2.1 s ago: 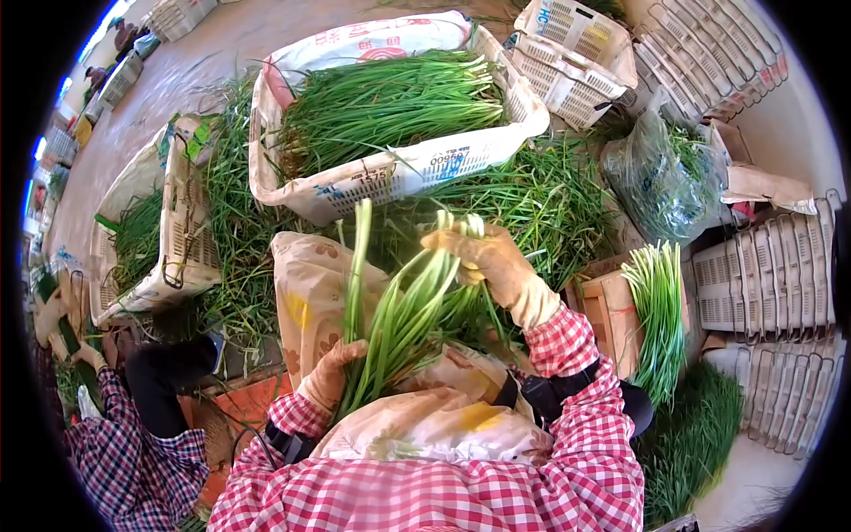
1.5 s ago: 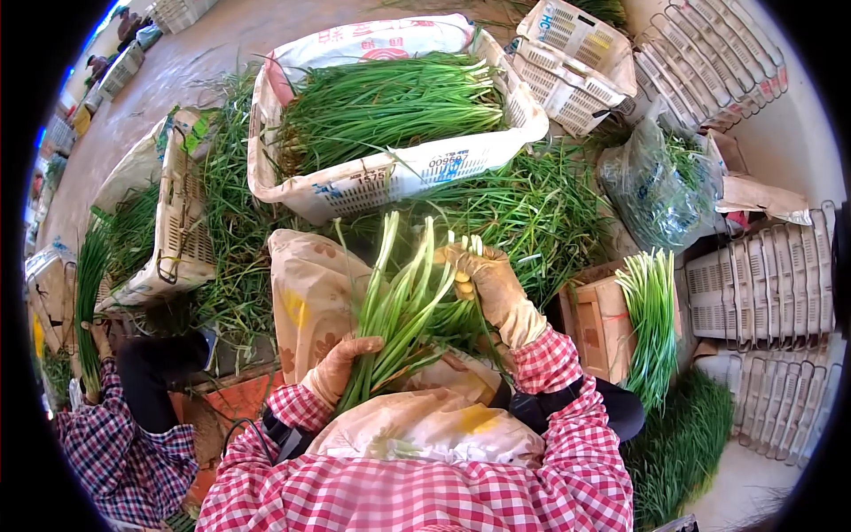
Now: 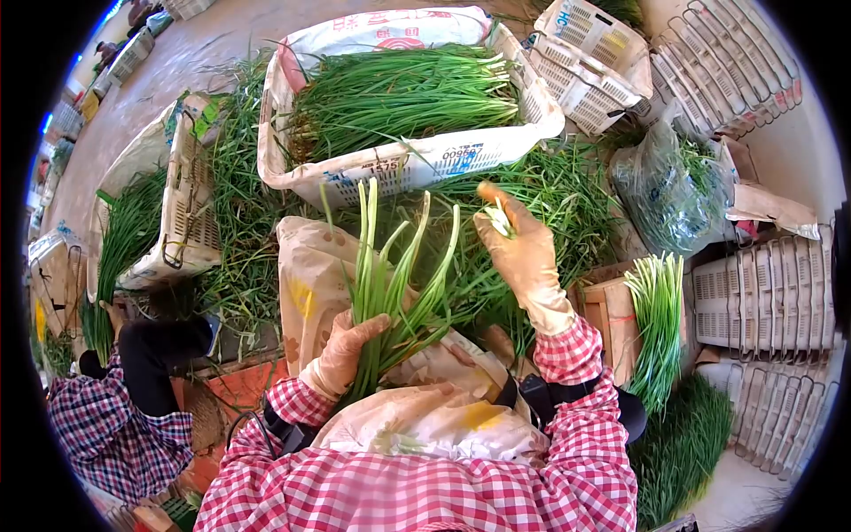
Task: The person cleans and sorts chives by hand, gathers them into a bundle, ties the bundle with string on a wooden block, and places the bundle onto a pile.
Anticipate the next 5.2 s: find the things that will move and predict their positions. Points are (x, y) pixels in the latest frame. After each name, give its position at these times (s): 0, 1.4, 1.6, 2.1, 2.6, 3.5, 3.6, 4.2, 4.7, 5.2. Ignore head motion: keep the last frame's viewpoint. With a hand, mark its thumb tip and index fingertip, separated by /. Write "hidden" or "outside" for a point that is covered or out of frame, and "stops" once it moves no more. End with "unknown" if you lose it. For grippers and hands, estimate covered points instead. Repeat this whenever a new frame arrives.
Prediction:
handful of green chives: (388, 299) (390, 301) (392, 300) (423, 314) (412, 318) (422, 276) (431, 275) (471, 268) (459, 275) (547, 274)
left hand: (382, 322)/(395, 310) (384, 323)/(399, 309) (388, 322)/(398, 308) (412, 361)/(419, 344) (412, 352)/(420, 336) (400, 314)/(413, 300) (408, 310)/(423, 299) (391, 271)/(405, 262) (437, 265)/(443, 258) (450, 265)/(463, 276)
right hand: (477, 213)/(482, 199) (461, 270)/(464, 254) (437, 284)/(439, 277) (467, 341)/(469, 327) (458, 293)/(463, 289) (467, 199)/(457, 207) (474, 205)/(466, 208) (666, 179)/(638, 157) (484, 221)/(473, 215) (560, 190)/(558, 181)

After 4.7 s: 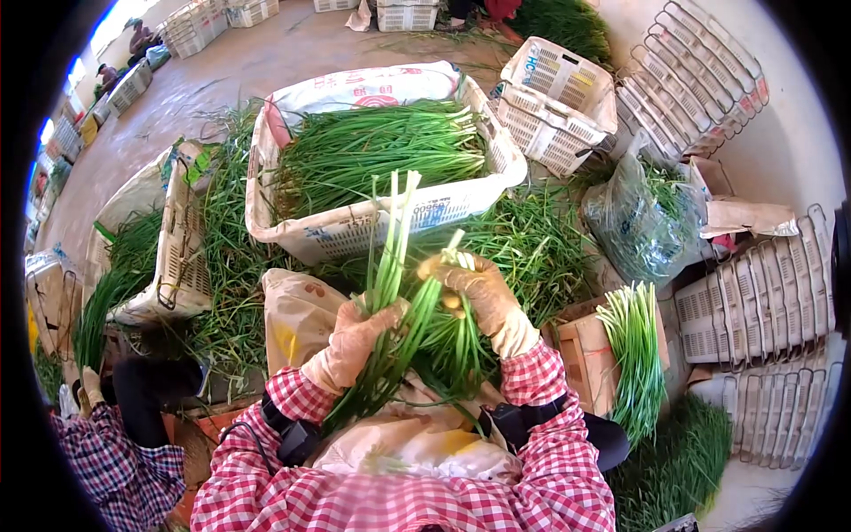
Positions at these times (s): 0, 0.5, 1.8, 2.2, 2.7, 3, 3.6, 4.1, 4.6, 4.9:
handful of green chives: (419, 319) (499, 314) (575, 237) (567, 258) (550, 293) (564, 294) (533, 284) (553, 277) (564, 262) (603, 177)
left hand: (399, 311)/(405, 304) (411, 311)/(426, 320) (373, 294)/(366, 282) (391, 246)/(398, 245) (544, 205)/(567, 208) (508, 276)/(512, 281) (505, 250)/(499, 261) (401, 238)/(399, 242) (401, 251)/(403, 254) (519, 364)/(525, 357)
right hand: (438, 271)/(429, 266) (504, 237)/(505, 229) (642, 175)/(638, 167) (658, 188)/(650, 182) (654, 211)/(642, 206) (655, 227)/(649, 217) (604, 231)/(608, 213) (712, 217)/(699, 208) (642, 187)/(645, 183) (728, 150)/(744, 138)

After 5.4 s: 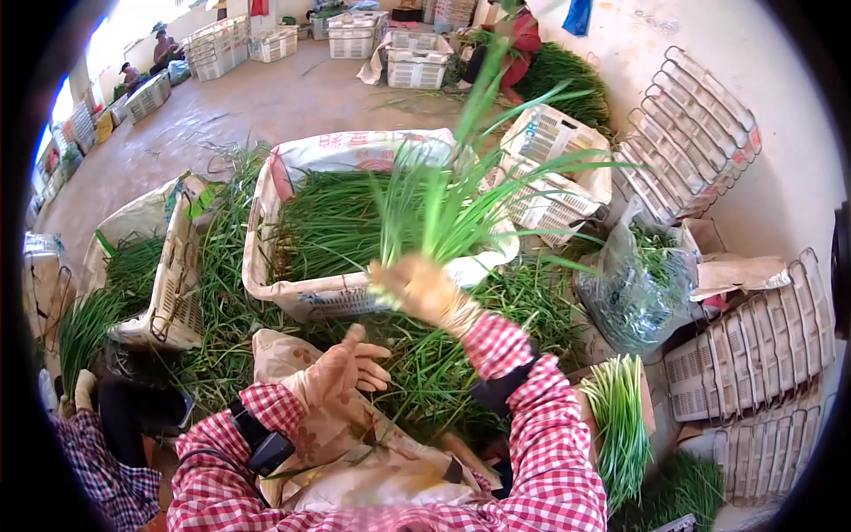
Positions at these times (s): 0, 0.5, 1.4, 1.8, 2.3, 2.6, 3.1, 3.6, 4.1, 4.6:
handful of green chives: (445, 206) (408, 277) (416, 272) (419, 277) (424, 305) (431, 331) (425, 328) (409, 354) (438, 388) (460, 422)
left hand: (357, 328)/(385, 356) (385, 325)/(417, 330) (417, 334)/(448, 326) (418, 340)/(426, 343) (365, 352)/(369, 354) (317, 330)/(320, 307) (306, 285)/(307, 283) (371, 319)/(383, 308) (357, 314)/(395, 300) (400, 347)/(448, 338)
right hand: (386, 287)/(370, 267) (398, 374)/(385, 355) (407, 372)/(395, 340) (427, 370)/(399, 342) (553, 312)/(563, 296) (664, 319)/(665, 306) (448, 448)/(453, 431) (387, 399)/(449, 285) (618, 379)/(601, 319) (475, 374)/(456, 372)

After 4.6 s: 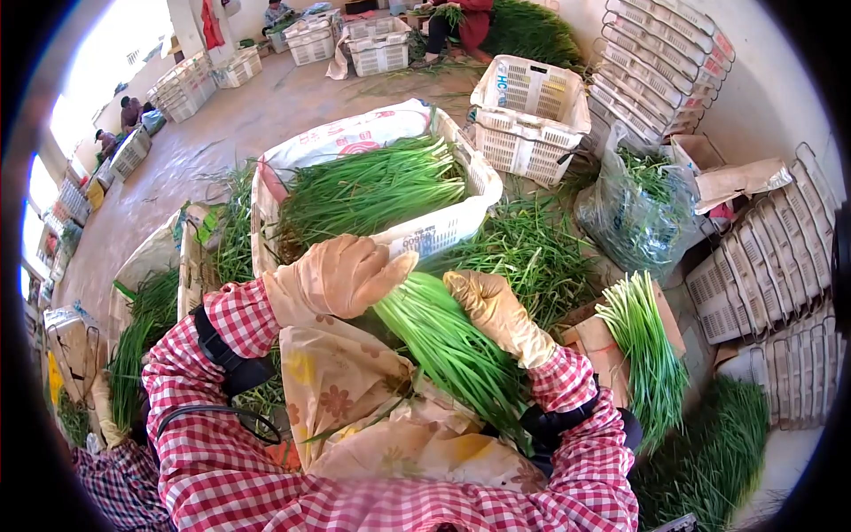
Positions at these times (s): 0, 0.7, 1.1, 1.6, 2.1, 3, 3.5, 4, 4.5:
handful of green chives: (445, 335) (444, 356) (442, 361) (433, 349) (407, 322) (422, 350) (421, 321) (453, 226) (683, 298)
left hand: (378, 274)/(410, 250) (379, 307)/(403, 280) (384, 310)/(405, 288) (368, 306)/(384, 291) (352, 291)/(366, 277) (376, 302)/(392, 286) (350, 283)/(351, 277) (393, 184)/(425, 165) (653, 264)/(654, 261)
right hand: (449, 284)/(438, 292) (437, 317)/(431, 292) (428, 319)/(420, 310) (510, 258)/(506, 248) (435, 320)/(420, 305) (419, 315)/(421, 306) (494, 319)/(511, 293) (453, 264)/(468, 208) (700, 323)/(707, 305)

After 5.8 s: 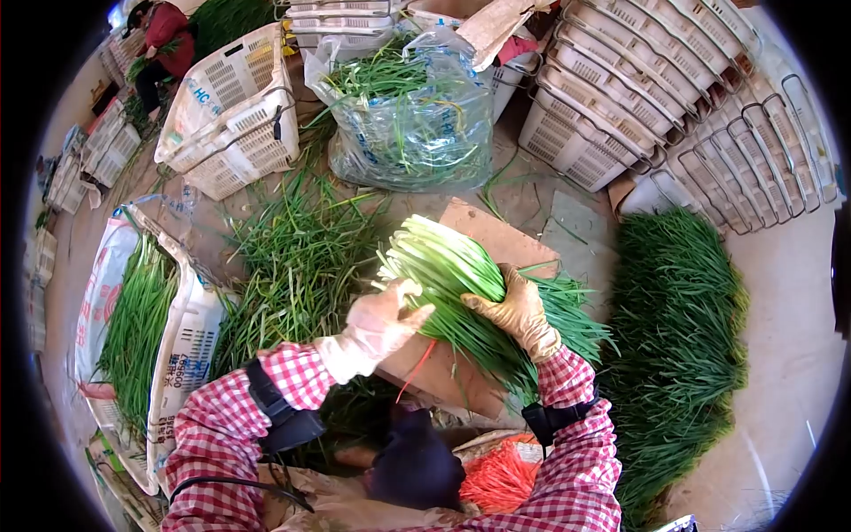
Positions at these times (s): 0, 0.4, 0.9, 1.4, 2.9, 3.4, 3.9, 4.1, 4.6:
bundle of cleaned chives: (492, 309) (484, 302) (491, 306) (502, 302) (483, 318) (483, 318) (483, 318) (483, 318) (494, 330)
red string: (419, 366) (419, 366) (419, 366) (419, 366) (422, 364) (425, 356) (479, 250) (461, 327) (457, 294)
left hand: (420, 307)/(414, 294) (442, 303)/(434, 292) (231, 241)/(225, 248) (486, 267)/(499, 247) (372, 230)/(393, 231) (400, 378)/(425, 373) (425, 392)/(440, 385) (459, 342)/(465, 345) (462, 304)/(467, 318)
right hand: (466, 299)/(492, 271) (466, 298)/(495, 271) (445, 309)/(487, 266) (453, 304)/(480, 273) (471, 257)/(478, 257) (465, 257)/(470, 256) (471, 255)/(472, 255) (461, 267)/(464, 265) (457, 290)/(452, 287)

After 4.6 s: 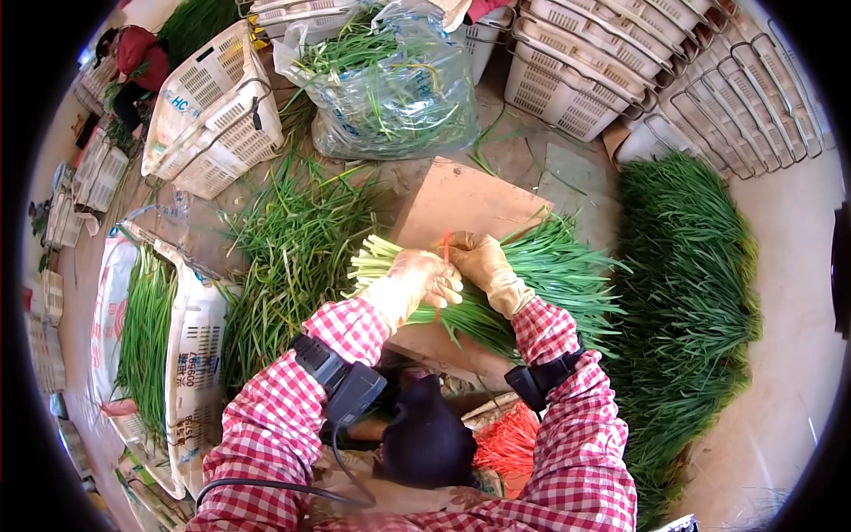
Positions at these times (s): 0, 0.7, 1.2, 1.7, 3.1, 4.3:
bundle of cleaned chives: (485, 286) (484, 286) (480, 288) (482, 288) (513, 299) (525, 257)
red string: (445, 253) (443, 249) (443, 255) (443, 295) hidden (419, 270)
left hand: (449, 262)/(456, 276) (448, 257)/(453, 273) (451, 257)/(454, 272) (441, 244)/(444, 239) (445, 329)/(468, 297) (436, 209)/(463, 215)
right hand: (444, 248)/(440, 245) (442, 250)/(441, 248) (448, 259)/(439, 253) (450, 252)/(447, 255) (466, 328)/(475, 319) (424, 323)/(446, 275)

